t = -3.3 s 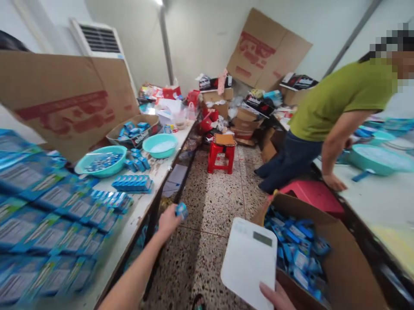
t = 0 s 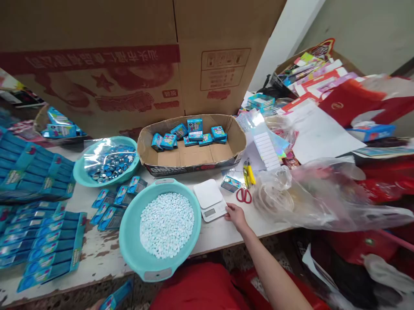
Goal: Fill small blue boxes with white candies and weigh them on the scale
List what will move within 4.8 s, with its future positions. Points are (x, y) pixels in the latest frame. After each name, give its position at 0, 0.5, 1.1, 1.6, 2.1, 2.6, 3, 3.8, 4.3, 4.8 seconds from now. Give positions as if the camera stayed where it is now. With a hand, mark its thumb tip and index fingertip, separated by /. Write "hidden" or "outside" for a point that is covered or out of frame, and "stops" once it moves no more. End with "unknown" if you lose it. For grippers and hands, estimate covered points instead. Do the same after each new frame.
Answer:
small blue candy box: hidden hidden outside outside (150, 286) (160, 249) (212, 200) (216, 189) stops

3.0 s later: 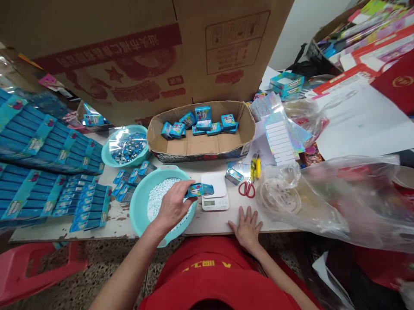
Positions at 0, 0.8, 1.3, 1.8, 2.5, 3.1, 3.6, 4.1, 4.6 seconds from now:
small blue candy box: (199, 190) (213, 180) (213, 181) (213, 181) (213, 181) (213, 181) (213, 181) (214, 183) (102, 220)
left hand: (193, 196)/(194, 183) (210, 184)/(213, 177) (202, 187)/(203, 178) (174, 221)/(176, 220) (179, 213)/(181, 212) (184, 209)/(185, 208) (185, 208)/(184, 201) (214, 190)/(214, 177) (105, 221)/(103, 215)

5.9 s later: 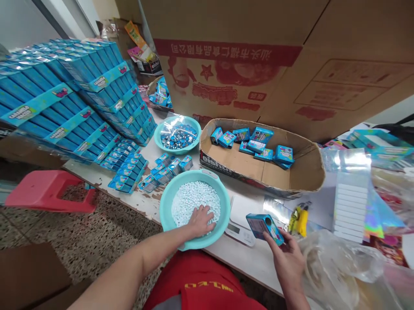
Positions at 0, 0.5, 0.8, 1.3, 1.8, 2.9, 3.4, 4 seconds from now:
small blue candy box: (265, 228) (229, 245) (205, 249) (210, 235) (197, 211) (203, 208) stops
handful of white candies: hidden hidden (203, 226) (189, 204) (184, 196) (190, 197) (192, 197) (193, 194)
left hand: (215, 223)/(213, 218) (208, 231)/(205, 226) (206, 229)/(206, 228) (193, 190)/(196, 197) (187, 180)/(187, 186) (193, 177)/(193, 186) (194, 180)/(198, 186) (197, 182)/(201, 184)
right hand: (268, 232)/(277, 229) (240, 241)/(238, 234) (213, 240)/(210, 236) (211, 229)/(216, 224) (191, 212)/(196, 206) (195, 208)/(199, 201) (196, 210)/(201, 201) (200, 209)/(205, 201)

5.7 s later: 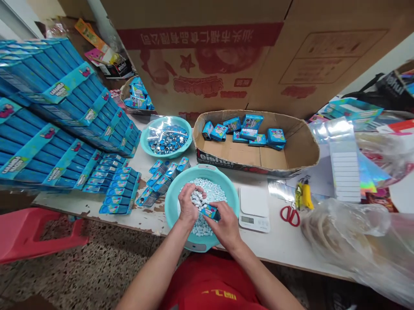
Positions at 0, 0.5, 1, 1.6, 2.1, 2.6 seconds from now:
small blue candy box: (208, 211) (211, 208) (207, 206) (219, 204) (228, 200) (213, 210)
left hand: (197, 184)/(199, 189) (200, 183)/(202, 189) (197, 179)/(196, 181) (194, 182)/(194, 183) (216, 226)/(212, 226) (197, 184)/(197, 193)
right hand: (207, 213)/(210, 205) (209, 212)/(212, 205) (205, 208)/(208, 200) (217, 208)/(222, 200) (226, 202)/(233, 196) (210, 211)/(214, 204)

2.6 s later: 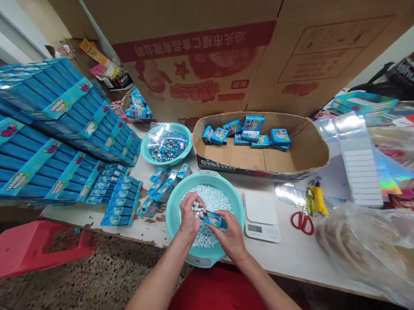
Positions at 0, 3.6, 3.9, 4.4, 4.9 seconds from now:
small blue candy box: (214, 220) hidden hidden hidden (265, 204)
left hand: (195, 192)/(195, 203) (206, 241)/(199, 239) (206, 243)/(199, 241) unknown

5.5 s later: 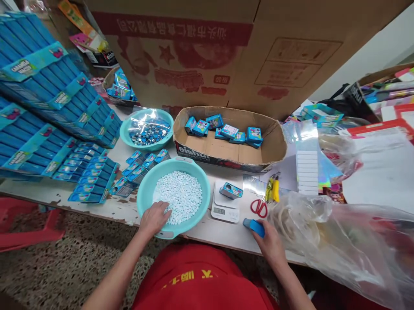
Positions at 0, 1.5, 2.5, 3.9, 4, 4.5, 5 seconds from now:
small blue candy box: (231, 191) (195, 189) (194, 192) (233, 191) stops
handful of white candies: hidden (177, 192) (170, 188) hidden hidden hidden hidden
left hand: (169, 209)/(168, 205) (172, 182)/(176, 183) (161, 169)/(168, 182) (176, 208)/(172, 203) (176, 209)/(173, 204) (177, 209)/(174, 206) (178, 211)/(175, 208)
right hand: (252, 226)/(255, 222) (194, 193)/(192, 186) (196, 196)/(195, 189) unknown

